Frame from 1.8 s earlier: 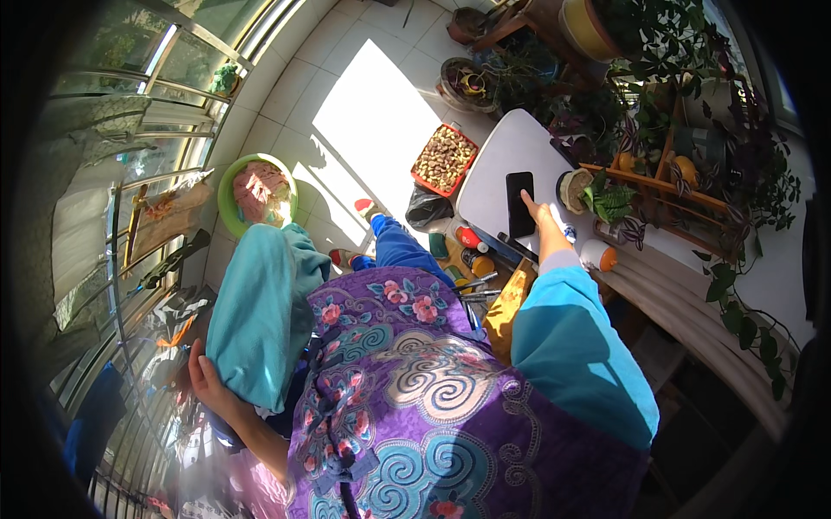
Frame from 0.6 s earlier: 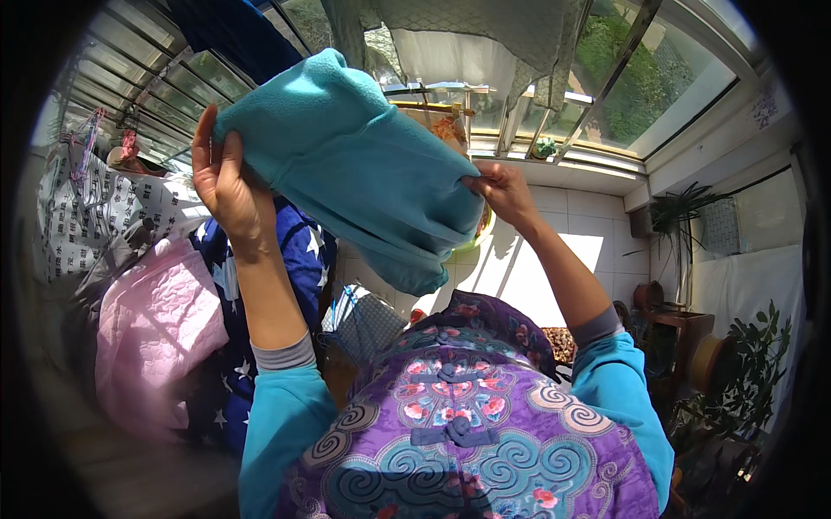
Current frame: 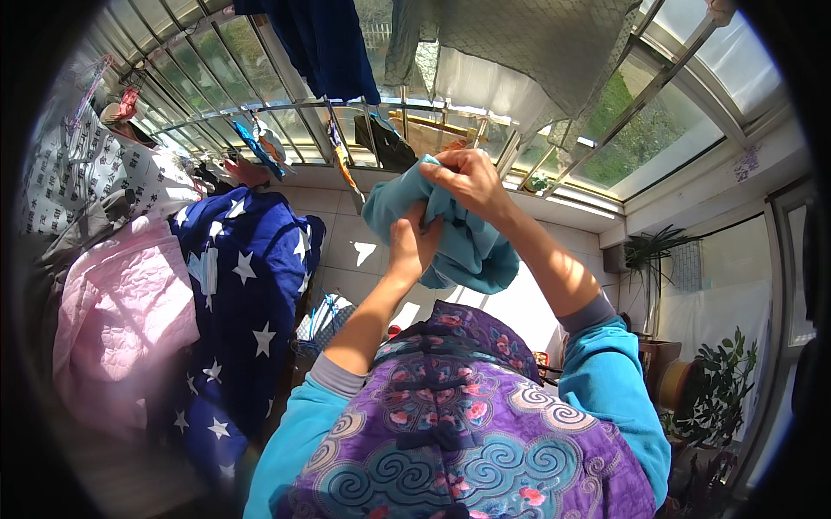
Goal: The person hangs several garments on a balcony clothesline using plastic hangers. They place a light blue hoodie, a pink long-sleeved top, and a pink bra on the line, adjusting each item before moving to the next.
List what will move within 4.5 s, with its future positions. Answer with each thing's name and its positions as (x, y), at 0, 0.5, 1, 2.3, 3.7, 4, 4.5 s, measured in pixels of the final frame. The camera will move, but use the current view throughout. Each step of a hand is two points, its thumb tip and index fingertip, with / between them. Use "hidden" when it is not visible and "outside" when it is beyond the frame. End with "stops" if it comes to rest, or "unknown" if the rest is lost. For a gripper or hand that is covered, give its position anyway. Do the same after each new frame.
light blue hoodie: (448, 227) (437, 226) (436, 263) (459, 143) (478, 250) (452, 234) (427, 238)
left hand: (440, 218)/(428, 214) (376, 160)/(393, 153) (563, 296)/(568, 285) (377, 153)/(410, 150) (433, 184)/(460, 184) (376, 202)/(403, 195) (367, 227)/(395, 217)
right hand: (424, 169)/(433, 174) (498, 157)/(503, 154) (402, 215)/(399, 196) outside/(507, 1) (461, 260)/(461, 237) (599, 233)/(591, 219) (586, 232)/(587, 214)

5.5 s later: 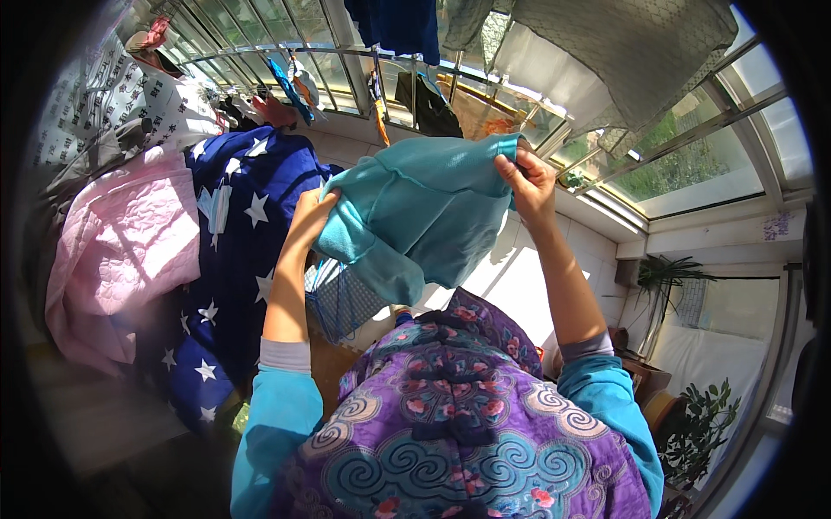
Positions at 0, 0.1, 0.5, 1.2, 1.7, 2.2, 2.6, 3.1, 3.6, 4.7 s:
light blue hoodie: (415, 214) (423, 209) (446, 176) (407, 244) (382, 304) (364, 328) (365, 328) (363, 326) (274, 310) (494, 194)
blue plastic hanger: (335, 292) (335, 292) (335, 292) (335, 292) (335, 292) (335, 292) (335, 292) (285, 282) (410, 207) (618, 164)
left hand: (340, 188)/(346, 196) (353, 194)/(348, 190) (450, 206)/(440, 190) (460, 285)/(464, 276) (382, 336)/(395, 320) (367, 364)/(378, 345) (366, 368)/(378, 349) (360, 366)/(371, 345) (299, 333)/(295, 314) (518, 148)/(480, 139)
right hand: (496, 158)/(497, 164) (493, 158)/(497, 164) (425, 214)/(427, 204) (397, 201)/(374, 172) (339, 246)/(343, 254) (323, 282)/(315, 279) (334, 293)/(333, 294) (318, 275)/(316, 277) (462, 193)/(451, 186) (671, 178)/(663, 165)

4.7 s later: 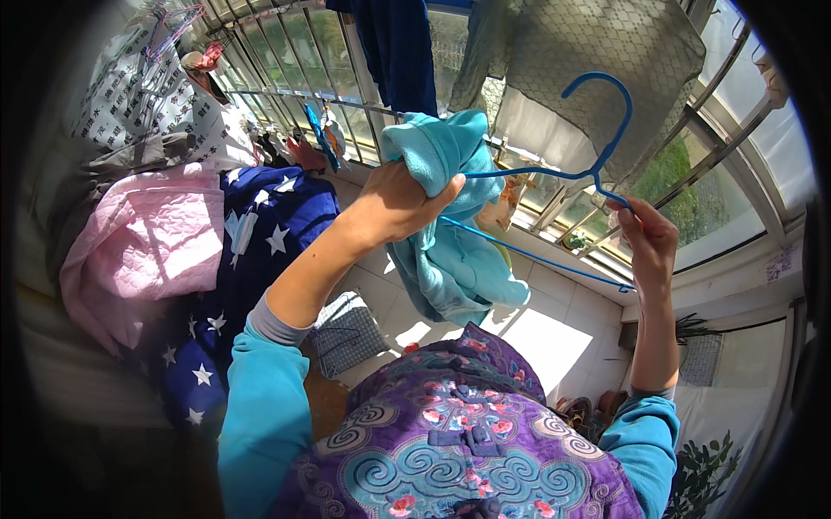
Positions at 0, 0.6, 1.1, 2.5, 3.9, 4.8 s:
light blue hoodie: (448, 227) (445, 235) (435, 202) (460, 239) (448, 233) (467, 228)
blue plastic hanger: (565, 201) (585, 241) (533, 206) (487, 176) (387, 211) (457, 176)
left hand: (464, 188)/(441, 184) (427, 189)/(452, 190) (408, 163)/(449, 142) (435, 176)/(441, 173) (363, 231)/(369, 221) (405, 189)/(421, 190)
right hand: (617, 208)/(609, 197) (655, 227)/(658, 207) (575, 195)/(567, 180) (571, 257)/(576, 249) (546, 189)/(542, 190) (526, 227)/(529, 216)

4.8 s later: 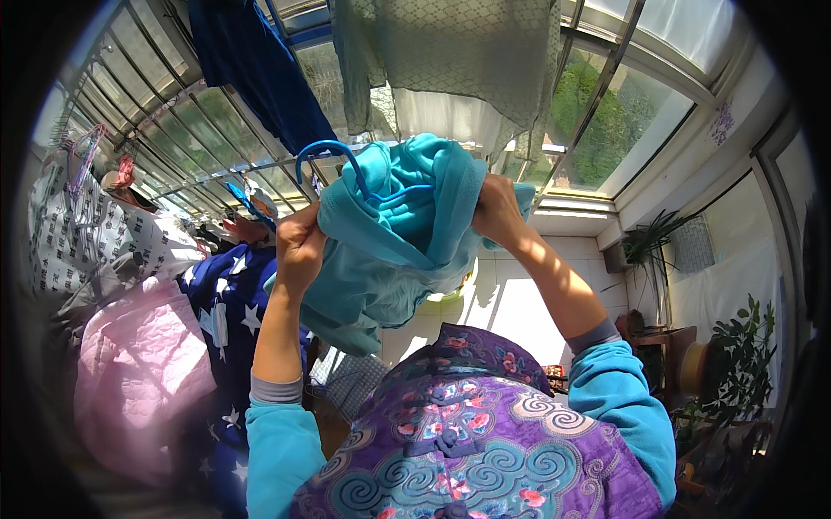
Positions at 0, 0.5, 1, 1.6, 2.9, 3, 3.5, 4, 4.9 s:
light blue hoodie: (396, 234) (417, 239) (432, 261) (400, 228) (237, 257) (235, 261) (244, 266) (220, 235) (281, 220)
blue plastic hanger: (367, 192) (353, 301) hidden hidden hidden hidden hidden hidden hidden
left hand: (327, 224)/(341, 219) (379, 186)/(405, 178) (363, 267)/(435, 179) (310, 216)/(292, 197) (170, 263)/(173, 239) (161, 269)/(165, 247) (166, 268)/(145, 245) (201, 254)/(189, 241) (181, 194)/(199, 184)
right hand: (450, 208)/(449, 197) (460, 258)/(458, 241) (488, 260)/(488, 244) (488, 189)/(486, 157) (323, 170)/(313, 119) (306, 179)/(293, 155) (292, 216)/(293, 218) (291, 196)/(297, 198) (312, 204)/(318, 209)

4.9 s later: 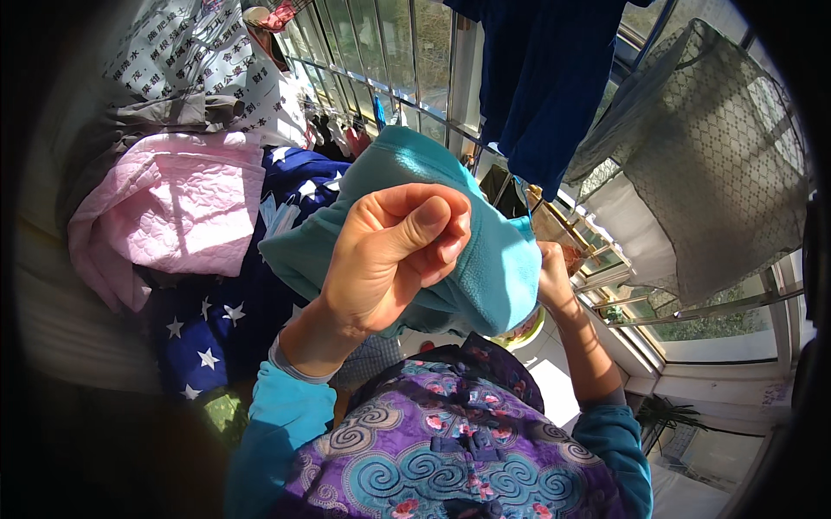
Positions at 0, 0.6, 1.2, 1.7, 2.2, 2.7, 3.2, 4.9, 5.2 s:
light blue hoodie: (461, 240) (451, 240) (560, 268) (588, 288) (514, 214) (383, 91) (370, 50) outside outside
left hand: (428, 201)/(465, 205) (679, 280)/(685, 311) (752, 362)/(737, 395) (666, 410)/(694, 397) (577, 239)/(580, 190) outside outside outside unknown
right hand: (508, 258)/(508, 263) (545, 299)/(545, 296) (593, 307)/(589, 305) (619, 327)/(614, 326) (579, 252)/(573, 250) (471, 124)/(472, 134) (425, 48)/(430, 60) outside outside

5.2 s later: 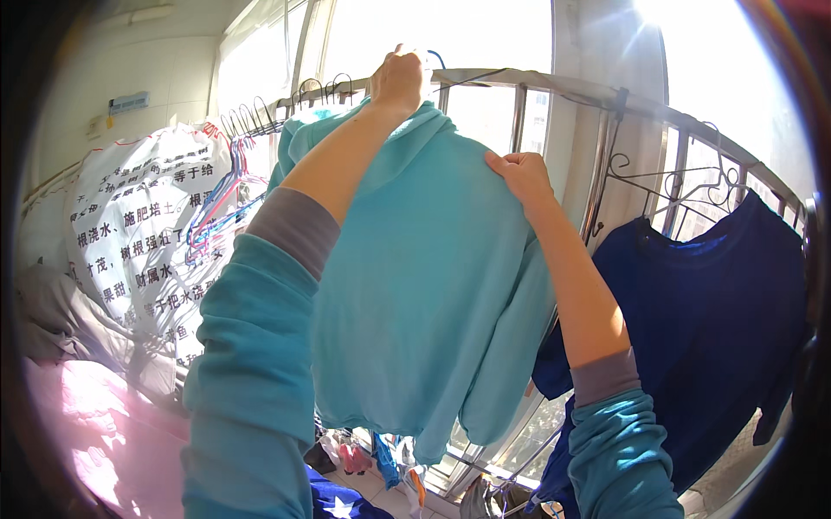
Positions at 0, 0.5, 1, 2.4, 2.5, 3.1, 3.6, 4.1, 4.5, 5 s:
light blue hoodie: (415, 279) (444, 262) (439, 270) (441, 374) (443, 376) (463, 396) (476, 419) (476, 419) hidden hidden
left hand: (425, 71)/(416, 63) (448, 81)/(452, 76) (439, 74)/(433, 73) (346, 371)/(341, 368) (358, 386)/(355, 381) outside unknown
right hand: (487, 158)/(493, 177) (486, 141)/(499, 161) (484, 145)/(496, 159) (476, 442)/(494, 428) (479, 452)/(493, 441) (507, 450)/(517, 445) outside outside outside outside

